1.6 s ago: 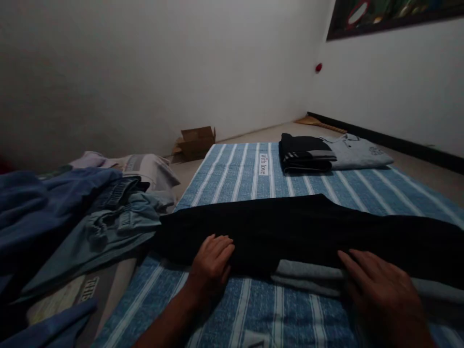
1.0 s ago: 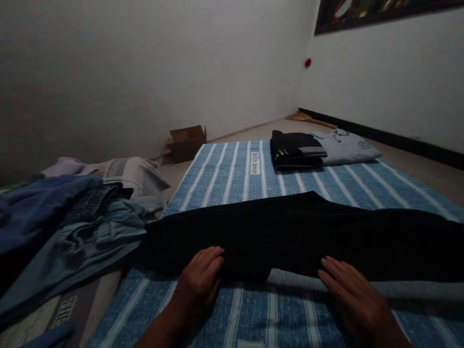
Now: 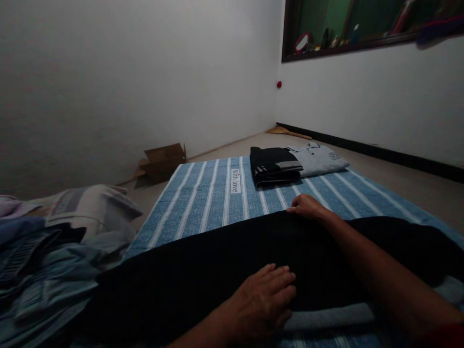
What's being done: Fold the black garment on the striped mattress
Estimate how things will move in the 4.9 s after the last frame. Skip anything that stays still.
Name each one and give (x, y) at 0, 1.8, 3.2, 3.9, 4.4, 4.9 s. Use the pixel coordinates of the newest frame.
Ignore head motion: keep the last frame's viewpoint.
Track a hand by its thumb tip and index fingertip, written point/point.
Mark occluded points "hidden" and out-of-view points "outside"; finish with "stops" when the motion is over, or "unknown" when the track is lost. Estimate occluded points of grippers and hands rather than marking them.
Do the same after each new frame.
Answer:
black pants with gray side stripe: (289, 256) (286, 249) (285, 246) (285, 246) (285, 247) (286, 239)
left hand: (291, 318)/(300, 296) (295, 203)/(288, 203) (290, 195)/(289, 197) (290, 195)/(286, 198) (290, 194)/(285, 196) (345, 230)/(344, 232)
right hand: (288, 210)/(294, 214) (426, 240)/(435, 249) (434, 239)/(441, 239) (418, 249)/(430, 269) (422, 254)/(434, 269) (410, 260)/(411, 271)

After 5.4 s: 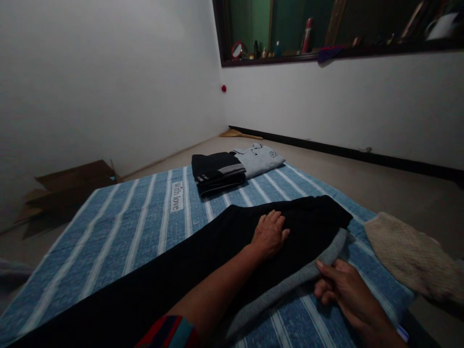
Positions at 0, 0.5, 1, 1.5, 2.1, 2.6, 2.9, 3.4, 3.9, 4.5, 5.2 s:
black pants with gray side stripe: (231, 255) (231, 258) (233, 264) (236, 265) (232, 253) stops
left hand: (289, 232)/(286, 221) (319, 247)/(308, 224) (320, 253)/(309, 232) (313, 259)/(303, 241) (304, 223)/(303, 214) (344, 264)/(334, 235) (326, 248)/(330, 241) (304, 217)/(305, 221) (292, 209)/(294, 214) (319, 227)/(324, 227) (323, 234)/(316, 219)
right hand: (313, 260)/(317, 266) (329, 249)/(334, 255) (316, 252)/(314, 237) unknown

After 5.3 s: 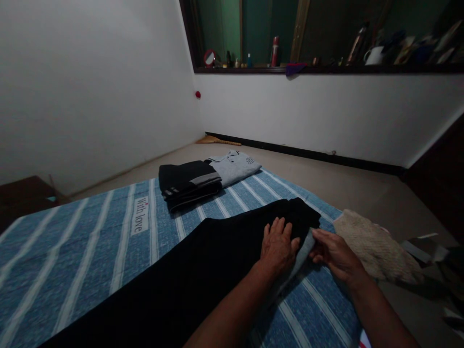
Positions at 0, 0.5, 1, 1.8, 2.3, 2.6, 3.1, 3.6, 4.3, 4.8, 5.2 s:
left hand: (299, 240)/(292, 225) (289, 234)/(283, 221) (286, 235)/(277, 218) (286, 239)/(274, 218) (280, 237)/(275, 227) (277, 237)/(276, 232) (281, 238)/(276, 230) (277, 231)/(276, 227) (276, 227)/(276, 230) (278, 226)/(276, 223) (288, 236)/(282, 220)
right hand: (310, 231)/(310, 237) (310, 234)/(318, 240) (308, 222)/(308, 216) (283, 227)/(277, 222) (277, 225)/(271, 223) (275, 227)/(271, 223) (319, 245)/(322, 241) (299, 252)/(295, 241) (293, 222)/(278, 227) (294, 217)/(277, 221) unknown

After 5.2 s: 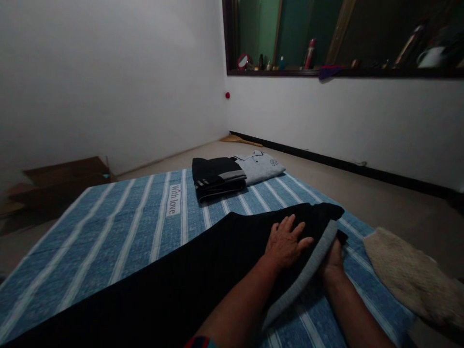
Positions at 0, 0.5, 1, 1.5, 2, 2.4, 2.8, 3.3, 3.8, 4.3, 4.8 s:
black pants with gray side stripe: (231, 263) (231, 264) (231, 264) (231, 265) (232, 266) (232, 265) (232, 265) (231, 265) (232, 266) (231, 266) (234, 279)
left hand: (312, 240)/(305, 224) (317, 247)/(303, 224) (323, 255)/(304, 226) (323, 255)/(306, 228) (320, 254)/(308, 236) (319, 255)/(308, 242) (320, 256)/(306, 238) (323, 255)/(305, 226) (306, 243)/(302, 231) (297, 240)/(286, 223) (296, 244)/(279, 224)

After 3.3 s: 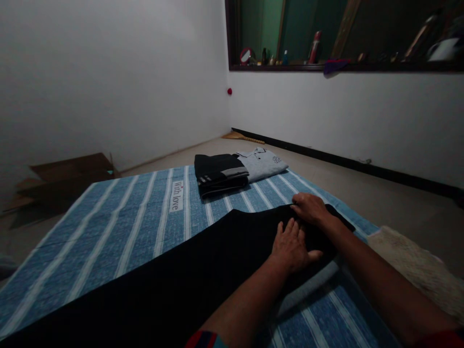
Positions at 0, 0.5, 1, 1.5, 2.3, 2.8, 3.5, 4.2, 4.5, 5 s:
black pants with gray side stripe: (233, 260) (234, 261) (233, 261) (236, 274) stops
left hand: (325, 252)/(308, 223) (308, 240)/(304, 229) (299, 237)/(288, 220) (299, 241)/(281, 221) (278, 246)/(259, 225) (267, 249)/(245, 228) unknown
right hand: (291, 207)/(292, 207) (296, 214)/(292, 215) (296, 223)/(290, 221) (295, 229)/(291, 223) unknown

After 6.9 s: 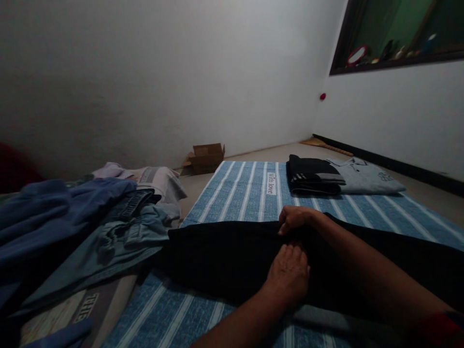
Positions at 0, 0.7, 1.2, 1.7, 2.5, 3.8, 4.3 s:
black pants with gray side stripe: (318, 268) (321, 268) (321, 269) (321, 268) (321, 265) (316, 267) (309, 271)
left hand: (311, 267)/(307, 249) (315, 269)/(305, 243) (314, 269)/(305, 244) (315, 269)/(307, 245) (315, 269)/(307, 246) (283, 269)/(285, 255) (286, 277)/(287, 252)
right hand: (282, 236)/(290, 229) (275, 215)/(282, 223) (287, 225)/(282, 225) (283, 218)/(281, 219) (303, 221)/(299, 223) (279, 225)/(279, 227) (259, 225)/(260, 227)

